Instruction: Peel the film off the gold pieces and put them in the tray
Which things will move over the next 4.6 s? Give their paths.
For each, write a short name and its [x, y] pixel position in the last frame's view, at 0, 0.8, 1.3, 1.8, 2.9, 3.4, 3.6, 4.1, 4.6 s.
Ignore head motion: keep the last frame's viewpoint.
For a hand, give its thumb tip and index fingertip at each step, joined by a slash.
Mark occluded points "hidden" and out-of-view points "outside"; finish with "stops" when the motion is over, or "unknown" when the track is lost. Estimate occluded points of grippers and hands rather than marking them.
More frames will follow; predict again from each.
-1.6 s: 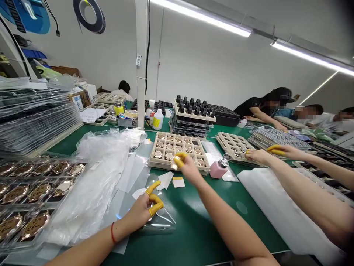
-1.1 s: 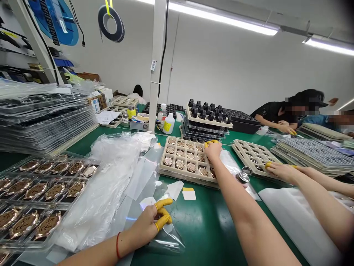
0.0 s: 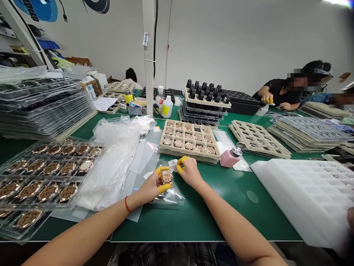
rose-gold watch case: [166, 177] [164, 175] [160, 171] [168, 181] [167, 180] [168, 181] [167, 181] [168, 183] [168, 183]
left hand: [173, 185]/[170, 170] [170, 181]/[167, 167] [167, 172]/[164, 162] [173, 187]/[173, 171] [172, 185]/[171, 170] [172, 187]/[172, 172] stops
right hand: [179, 168]/[177, 168] [176, 171]/[175, 171] [172, 181]/[172, 184] [171, 175]/[172, 179] [185, 172]/[183, 168] [175, 177]/[174, 178] [174, 175]/[176, 178] [172, 178]/[174, 180] [177, 175]/[176, 175]

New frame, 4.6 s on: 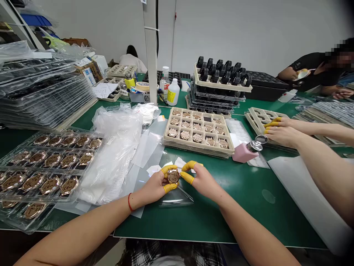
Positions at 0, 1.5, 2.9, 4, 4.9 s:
rose-gold watch case: [173, 177] [171, 178] [209, 117] stops
rose-gold watch case: [196, 116] [196, 116] [196, 116] [170, 174] [169, 171]
right hand: [183, 172]/[182, 171] [180, 178]/[171, 177] [211, 111]/[210, 111] [173, 168]/[172, 164] [176, 168]/[173, 167]

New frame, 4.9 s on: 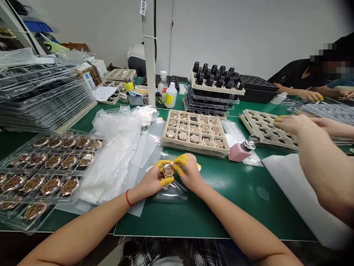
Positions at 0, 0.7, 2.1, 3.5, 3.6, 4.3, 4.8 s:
rose-gold watch case: [168, 171] [161, 162] [164, 167] [169, 173] [169, 174] [171, 176] [171, 176]
clear plastic film sheet: [171, 192] [168, 187] [167, 188] [167, 195] stops
left hand: [174, 179]/[173, 165] [168, 168]/[162, 154] [169, 174]/[167, 159] [176, 180]/[173, 168] [175, 181]/[173, 168] [176, 184]/[176, 170] [175, 186]/[175, 170]
right hand: [174, 167]/[171, 166] [179, 168]/[178, 162] [181, 171]/[183, 173] [194, 171]/[196, 165] [193, 170]/[194, 169] [179, 169]/[172, 168] [196, 168]/[195, 161]

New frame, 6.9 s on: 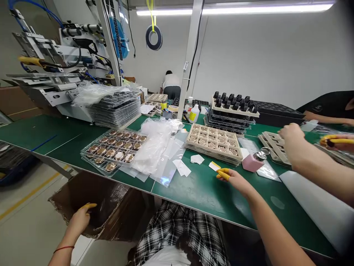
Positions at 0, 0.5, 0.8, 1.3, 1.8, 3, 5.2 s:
rose-gold watch case: [204, 129] [204, 129] [204, 129] [204, 129] [205, 128] [192, 161] [193, 160]
small white wiping cloth: [197, 159] [197, 159] [197, 159] [197, 159] [197, 159] [194, 157] [205, 160]
right hand: [217, 173]/[217, 173] [261, 168]/[259, 165] [281, 165]/[281, 159] [215, 132]/[214, 131] [204, 128]/[205, 127] [194, 161]/[192, 162] unknown

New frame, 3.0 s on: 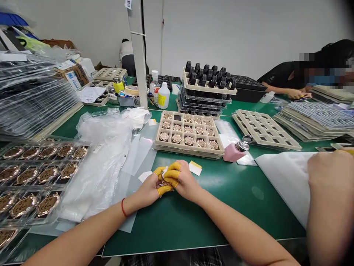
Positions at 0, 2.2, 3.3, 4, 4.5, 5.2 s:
rose-gold watch case: [164, 178] [166, 175] [152, 167] [161, 171] [163, 172] [169, 181]
clear film sheet with round stickers: hidden hidden [163, 194] [160, 213] [166, 213] [161, 223]
small white wiping cloth: [165, 172] [181, 187] stops
left hand: [172, 186]/[171, 173] [171, 182]/[167, 165] [159, 173]/[152, 159] [166, 179]/[163, 163] [168, 180]/[164, 164] [173, 189]/[173, 173]

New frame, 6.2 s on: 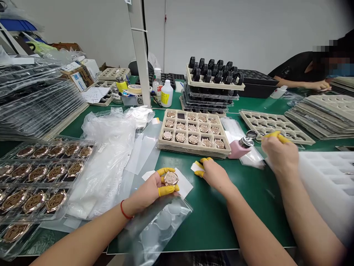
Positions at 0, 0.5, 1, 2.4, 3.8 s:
clear film sheet with round stickers: [161, 228] [160, 223] [159, 226] [159, 223] [161, 216]
small white wiping cloth: [184, 185] [184, 185] [184, 185] [177, 191] [185, 186]
right hand: [200, 171]/[201, 168] [175, 181]/[173, 181] [178, 177]/[175, 178] [179, 182]/[174, 180] [190, 167]/[188, 161]

